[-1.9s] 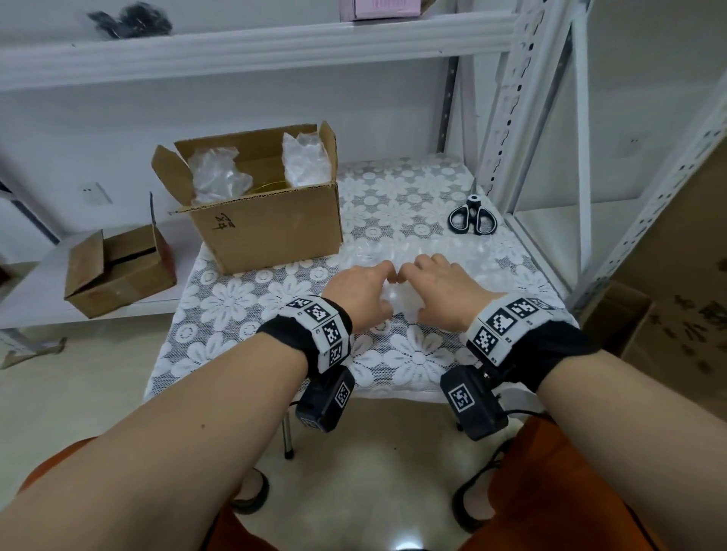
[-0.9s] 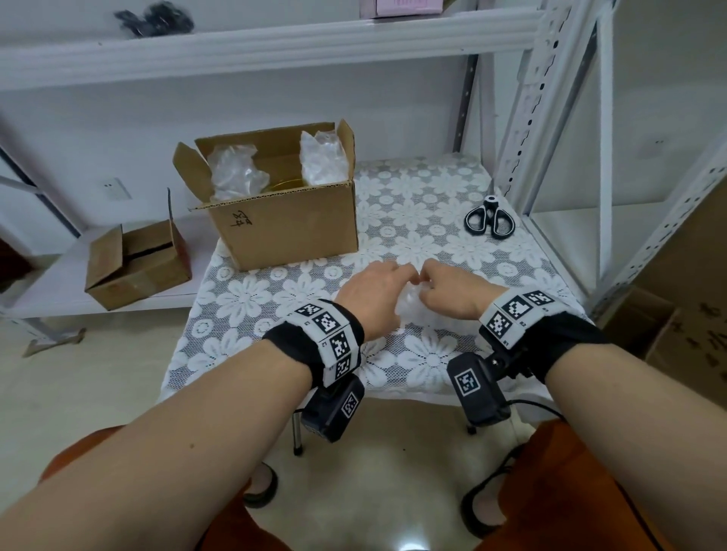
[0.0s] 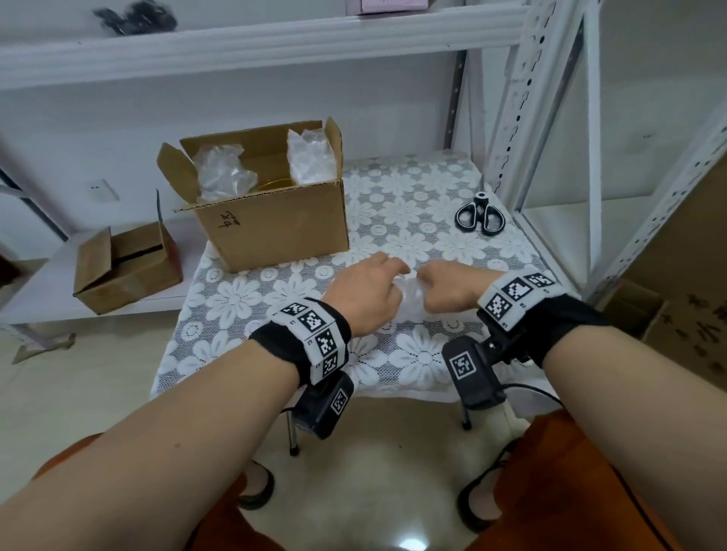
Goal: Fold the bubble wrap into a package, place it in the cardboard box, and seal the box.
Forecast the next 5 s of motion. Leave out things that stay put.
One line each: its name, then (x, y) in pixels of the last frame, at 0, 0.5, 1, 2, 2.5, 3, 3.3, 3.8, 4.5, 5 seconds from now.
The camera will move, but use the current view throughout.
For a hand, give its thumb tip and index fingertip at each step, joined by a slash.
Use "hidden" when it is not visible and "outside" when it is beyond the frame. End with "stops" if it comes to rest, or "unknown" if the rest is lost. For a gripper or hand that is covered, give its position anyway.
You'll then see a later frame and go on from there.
clear bubble wrap sheet: (410, 295) (413, 293) (417, 295) (265, 132) (265, 163) stops
left hand: (395, 280)/(406, 261) (379, 321)/(396, 267) (365, 308)/(376, 285) (207, 156)/(206, 117) (243, 191)/(248, 151) (271, 179)/(256, 159) (273, 186)/(261, 167) (278, 188)/(266, 174) (269, 192)/(275, 176) (273, 195)/(279, 184)
right hand: (434, 298)/(424, 296) (434, 289)/(419, 247) (449, 306)/(444, 278) (307, 142)/(285, 91) (302, 177)/(292, 140) (309, 176)/(281, 140) (304, 176)/(283, 152) (301, 181)/(292, 171) (271, 184)/(275, 196) (272, 187)/(286, 206)

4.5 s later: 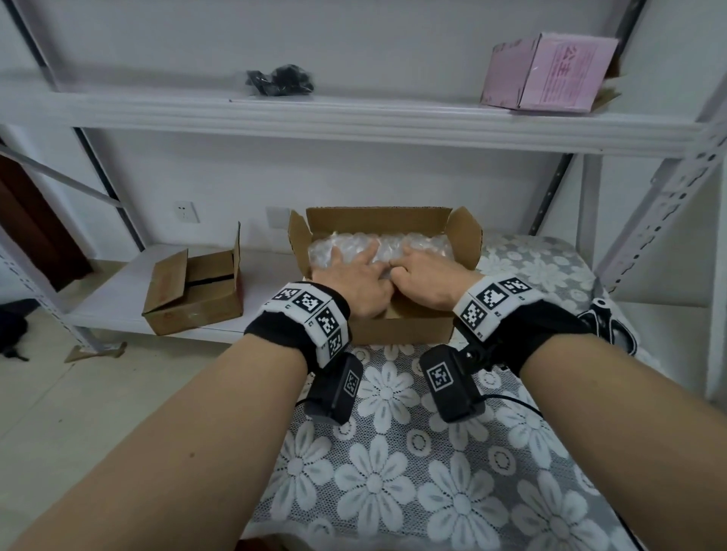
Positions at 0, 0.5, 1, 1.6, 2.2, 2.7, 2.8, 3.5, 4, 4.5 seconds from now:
clear bubble wrap sheet: (385, 249) (388, 251) (383, 250) (364, 249) (342, 253) (352, 250) (357, 248) (401, 248) (398, 250) (391, 252)
left hand: (389, 279)/(391, 257) (395, 284)/(393, 265) (396, 284)/(389, 257) (340, 271)/(283, 225) (345, 274)/(304, 227) (344, 279)/(333, 237) (347, 276)/(340, 242) (428, 284)/(395, 235) (432, 294)/(401, 246) (411, 338)/(399, 250)
right hand: (394, 271)/(387, 278) (395, 276)/(398, 291) (393, 274)/(392, 250) (345, 270)/(338, 239) (341, 260)/(334, 218) (343, 266)/(350, 215) (342, 263)/(352, 218) (437, 228)/(424, 217) (432, 228)/(413, 223) (424, 260)/(417, 240)

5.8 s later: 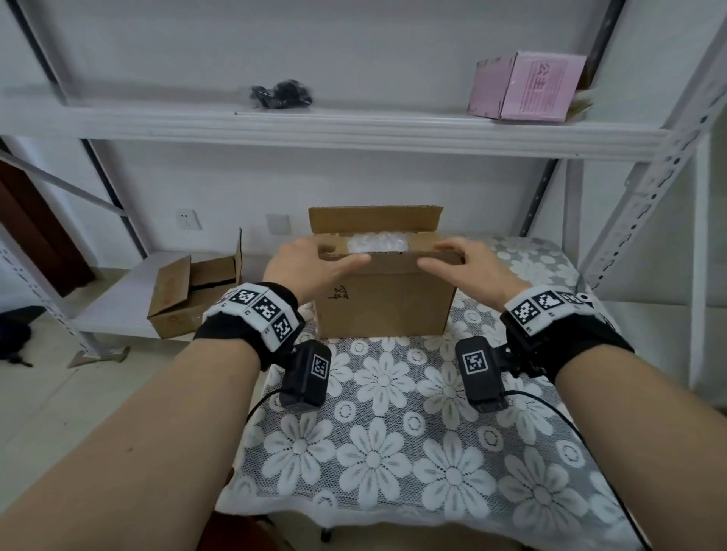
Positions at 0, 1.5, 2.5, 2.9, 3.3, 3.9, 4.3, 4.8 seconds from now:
left hand: (370, 255)/(340, 246) (362, 255)/(359, 255) (355, 253)/(358, 250) (381, 257)/(361, 220) (383, 260)/(361, 241) (395, 274)/(363, 248) (394, 274)/(376, 248) (397, 272)/(378, 248)
right hand: (417, 261)/(431, 246) (421, 256)/(411, 257) (402, 244)/(399, 196) (392, 249)/(391, 228) (395, 249)/(395, 248) (397, 247)/(394, 249) (395, 245)/(393, 250) (398, 243)/(403, 254)

